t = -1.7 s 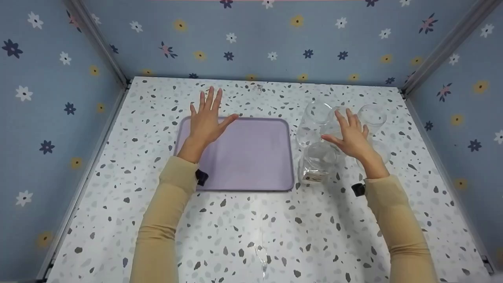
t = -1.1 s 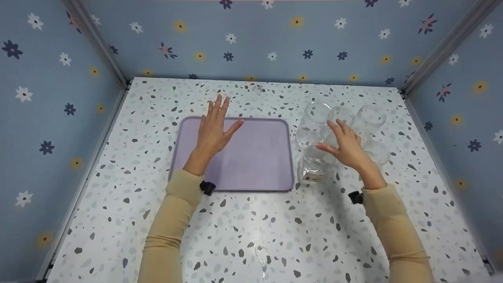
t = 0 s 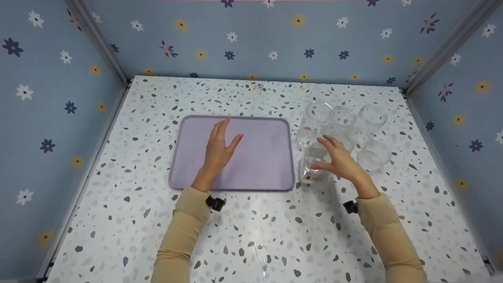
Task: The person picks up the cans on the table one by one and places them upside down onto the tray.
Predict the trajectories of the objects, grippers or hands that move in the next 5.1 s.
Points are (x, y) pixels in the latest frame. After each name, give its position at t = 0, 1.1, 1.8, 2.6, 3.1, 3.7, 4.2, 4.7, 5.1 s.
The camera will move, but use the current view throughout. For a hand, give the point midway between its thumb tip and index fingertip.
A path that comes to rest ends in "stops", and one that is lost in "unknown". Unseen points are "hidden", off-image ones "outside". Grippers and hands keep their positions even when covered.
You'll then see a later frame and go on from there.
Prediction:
clear square jar with label: (316, 163) (313, 163) (303, 154) (287, 150) (280, 150) (281, 150) (278, 149) (270, 146) (261, 141)
left hand: (230, 123) (234, 131) (242, 134) (254, 139) (256, 137) (259, 137) (256, 137) (248, 134) (242, 128)
right hand: (309, 149) (308, 147) (309, 140) (299, 139) (294, 140) (295, 140) (292, 139) (292, 133) (293, 124)

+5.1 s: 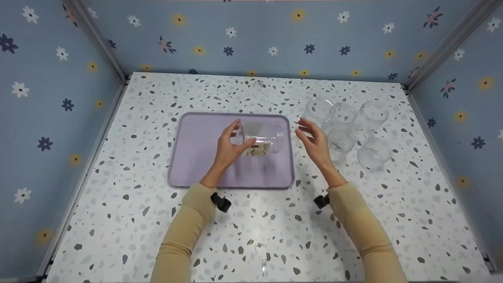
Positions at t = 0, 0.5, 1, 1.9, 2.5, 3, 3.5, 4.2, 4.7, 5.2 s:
clear square jar with label: (260, 138) (248, 133) (231, 127) (206, 121) (197, 118) stops
tall clear round jar: (314, 119) (314, 119) (314, 119) (314, 119) (314, 119) (314, 119) (314, 121) (314, 121) (314, 117) (307, 111)
left hand: (242, 126) (234, 119) (222, 112) (204, 106) (199, 103) (199, 104) (199, 104) (212, 100) (226, 99) (234, 94)
right hand: (293, 122) (297, 107) (305, 96) (304, 94) (305, 94) (304, 98) (305, 101) (305, 102) (307, 98) (303, 95)

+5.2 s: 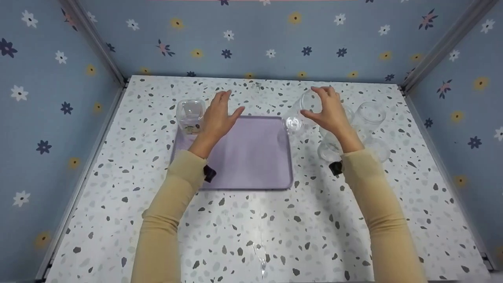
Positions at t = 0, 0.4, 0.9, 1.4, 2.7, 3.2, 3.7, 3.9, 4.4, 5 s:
tall clear round jar: (304, 112) (296, 111) (289, 114) (283, 119) (272, 134) (270, 135) (269, 135) (266, 133) (255, 128) (245, 123)
left hand: (232, 96) (238, 97) (238, 102) (241, 108) (242, 120) (242, 122) (241, 120) (238, 120) (233, 113) (229, 102)
right hand: (301, 97) (297, 97) (294, 102) (295, 109) (295, 121) (293, 124) (297, 123) (299, 123) (302, 123) (311, 121)

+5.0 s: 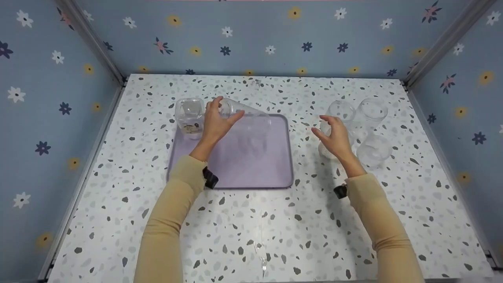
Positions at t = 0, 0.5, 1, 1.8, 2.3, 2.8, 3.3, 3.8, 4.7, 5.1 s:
tall clear round jar: (244, 121) (239, 120) (234, 116) stops
medium clear round jar: (335, 144) (335, 144) (335, 144) (335, 144) (334, 144) (334, 143) (327, 143) (319, 135) (304, 125) (299, 125)
left hand: (228, 101) (226, 96) (229, 94) (233, 96) (235, 96) (236, 95) (236, 90) (239, 82) (251, 84) (258, 96)
right hand: (311, 119) (319, 120) (319, 123) (323, 126) (325, 128) (325, 129) (319, 126) (311, 121) (308, 112) (307, 112)

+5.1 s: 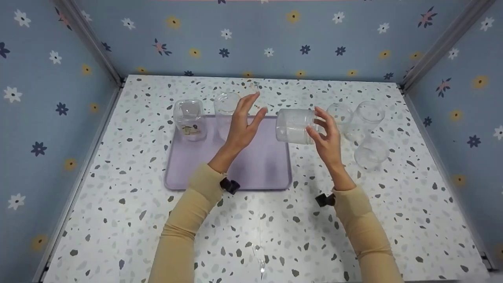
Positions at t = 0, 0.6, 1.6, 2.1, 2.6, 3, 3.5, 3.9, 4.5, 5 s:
medium clear round jar: (298, 127) (293, 129) (290, 132) (290, 132) (283, 134) (279, 135) (274, 131) (270, 129) stops
left hand: (257, 98) (266, 113) (275, 121) (274, 121) (272, 123) (271, 124) (270, 119) (269, 116) (270, 115) (273, 115)
right hand: (306, 114) (305, 116) (302, 118) (303, 119) (311, 127) (320, 131) (337, 132) (347, 135) (359, 136) (360, 137)

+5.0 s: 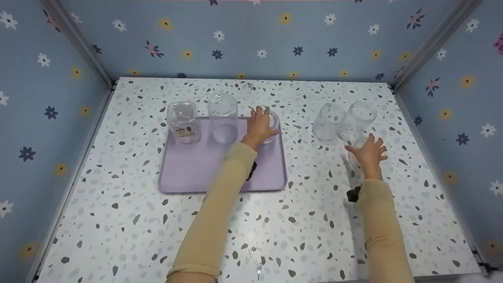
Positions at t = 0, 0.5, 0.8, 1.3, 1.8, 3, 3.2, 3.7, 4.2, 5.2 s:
short clear round jar: (364, 152) (364, 152) (365, 152) (360, 151) (348, 147) (316, 134) (311, 136) (301, 140) (292, 144) (281, 146)
left hand: (267, 116) (268, 115) (267, 115) (269, 116) (269, 111) (276, 110) (277, 114) (279, 125) (278, 133) (271, 138)
right hand: (353, 137) (355, 138) (355, 138) (353, 135) (344, 129) (313, 123) (309, 124) (302, 128) (296, 130) (286, 132)

